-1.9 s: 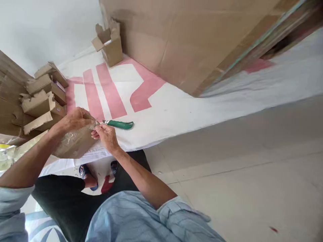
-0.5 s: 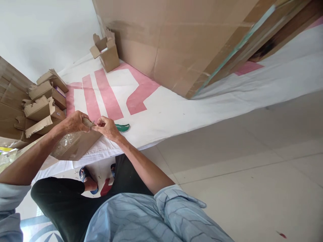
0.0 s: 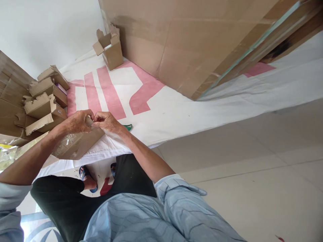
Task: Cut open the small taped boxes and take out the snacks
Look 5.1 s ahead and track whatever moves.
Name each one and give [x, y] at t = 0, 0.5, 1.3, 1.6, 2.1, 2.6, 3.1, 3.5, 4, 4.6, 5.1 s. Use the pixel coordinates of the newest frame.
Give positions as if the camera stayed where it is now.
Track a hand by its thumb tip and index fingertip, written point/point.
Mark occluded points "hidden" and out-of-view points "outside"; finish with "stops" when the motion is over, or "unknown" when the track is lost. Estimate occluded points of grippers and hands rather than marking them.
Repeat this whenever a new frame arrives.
small taped cardboard box: [78, 142] [75, 139] [70, 155] [75, 153] [84, 148] [80, 151] [80, 150] [80, 151] [80, 150] [78, 156] [84, 156]
green and clear snack bag: hidden hidden [79, 150] [80, 148] [84, 142] [82, 146] [82, 145] [82, 146] [82, 146] [86, 152] [86, 152]
left hand: [91, 130]/[93, 121] [79, 142]/[73, 142] [79, 131]/[81, 128] [81, 131]/[81, 131] [71, 141]/[72, 143] [69, 148]/[72, 151] [68, 150]/[72, 151] [65, 149]/[72, 152] [64, 150]/[72, 154] [77, 163]/[70, 146] [84, 170]/[70, 141]
right hand: [90, 126]/[97, 123] [96, 132]/[95, 129] [82, 165]/[88, 131] [85, 174]/[87, 143] [94, 130]/[107, 133] [90, 130]/[104, 129] [89, 129]/[102, 128] [88, 129]/[98, 128] [87, 129]/[98, 128] [97, 148]/[91, 126] [99, 153]/[104, 146]

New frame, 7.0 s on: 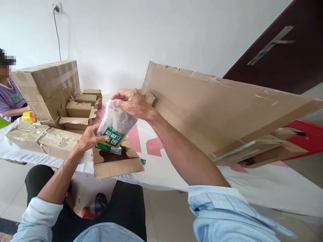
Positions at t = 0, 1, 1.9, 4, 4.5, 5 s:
green and clear snack bag: [115, 126] [102, 124] [94, 102] [145, 120] stops
open cardboard box with torn flaps: [77, 120] [77, 120] [77, 120] [82, 109] [86, 104] [89, 99]
left hand: [111, 139]/[107, 133] [97, 124]/[87, 96] [96, 117]/[93, 112] [88, 123]/[85, 120] unknown
right hand: [112, 102]/[113, 101] [110, 133]/[111, 128] [101, 112]/[103, 109] [139, 131]/[139, 130] [138, 132]/[137, 131] [136, 132]/[136, 132]

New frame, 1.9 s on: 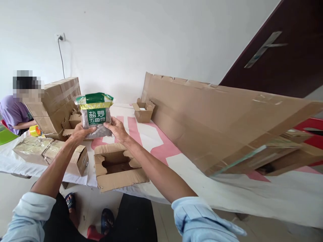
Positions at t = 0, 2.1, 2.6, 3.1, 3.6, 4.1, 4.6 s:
green and clear snack bag: [95, 116] [146, 130] [145, 130] [145, 130] [133, 125] [92, 121] [94, 116]
open cardboard box with torn flaps: [72, 130] [85, 121] [88, 116] [91, 111] stops
left hand: [97, 129]/[95, 124] [91, 134]/[88, 131] unknown
right hand: [101, 124]/[104, 121] [141, 141]/[142, 139] [141, 142]/[140, 140] [138, 141]/[139, 141] [132, 142]/[133, 137] [127, 147]/[126, 145] [126, 148]/[125, 145]

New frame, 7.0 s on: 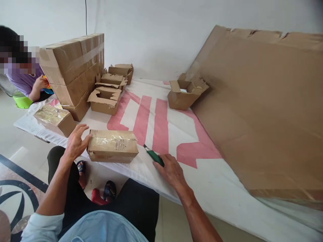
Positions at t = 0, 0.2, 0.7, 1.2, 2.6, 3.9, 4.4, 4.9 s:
small taped cardboard box with printed text: [113, 146] [112, 146] [113, 146] [113, 147] [115, 152] [115, 149] [117, 148] [118, 148]
green utility knife: [154, 156] [152, 152] [138, 148] [143, 144] [86, 147] hidden [167, 139] [155, 152]
left hand: [93, 135]/[93, 129] [87, 141]/[89, 138] [92, 145]/[95, 140] [95, 148]/[97, 144] [100, 150]/[102, 142] [100, 148]/[99, 143] [99, 147]/[102, 135] [102, 157]/[103, 128]
right hand: [155, 161]/[156, 159] [154, 156]/[155, 156] [141, 150]/[139, 148] [149, 146]/[145, 148] [113, 139]/[113, 145] unknown

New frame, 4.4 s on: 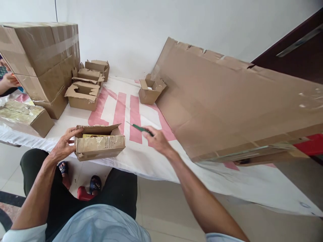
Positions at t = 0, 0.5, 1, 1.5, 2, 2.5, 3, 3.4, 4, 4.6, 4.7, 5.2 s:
small taped cardboard box with printed text: [100, 143] [101, 142] [100, 142] [101, 144] [101, 146] [101, 147] [103, 145] [102, 145] [107, 147] stops
green utility knife: [141, 129] [134, 141] [146, 151] stops
yellow snack box: [96, 136] [96, 136] [96, 136] [96, 136] [99, 139] [98, 140] [101, 138] [100, 137] [103, 122] [91, 111] [91, 109] [91, 102]
left hand: [82, 144]/[84, 132] [85, 154]/[84, 125] [85, 156]/[87, 129] [87, 157]/[87, 128] [88, 147]/[89, 132] [85, 149]/[84, 138] [85, 144]/[85, 139] [87, 143]/[85, 138] [88, 125]/[84, 120] [75, 112]/[72, 111] [76, 113]/[72, 111] [88, 115]/[81, 112]
right hand: [142, 132]/[139, 131] [125, 139]/[125, 133] [108, 147]/[110, 129] [113, 141]/[110, 135] [106, 146]/[106, 139] [110, 140]/[105, 135] [120, 136]/[117, 133] [112, 137]/[111, 135] [110, 104]/[110, 98] [102, 112]/[98, 101] [104, 105]/[101, 97] [97, 104]/[97, 96]

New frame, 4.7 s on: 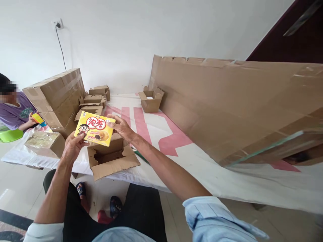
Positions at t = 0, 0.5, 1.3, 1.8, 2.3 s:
yellow snack box: [95, 128] [96, 123] [96, 113] [96, 109] [99, 121]
left hand: [85, 133]/[83, 132] [96, 133]/[91, 132] [95, 123]/[91, 122] [94, 119]/[90, 116] [97, 131]/[94, 127]
right hand: [106, 124]/[104, 117] [102, 123]/[102, 116] [104, 114]/[103, 105] [105, 110]/[104, 99] [107, 125]/[104, 115]

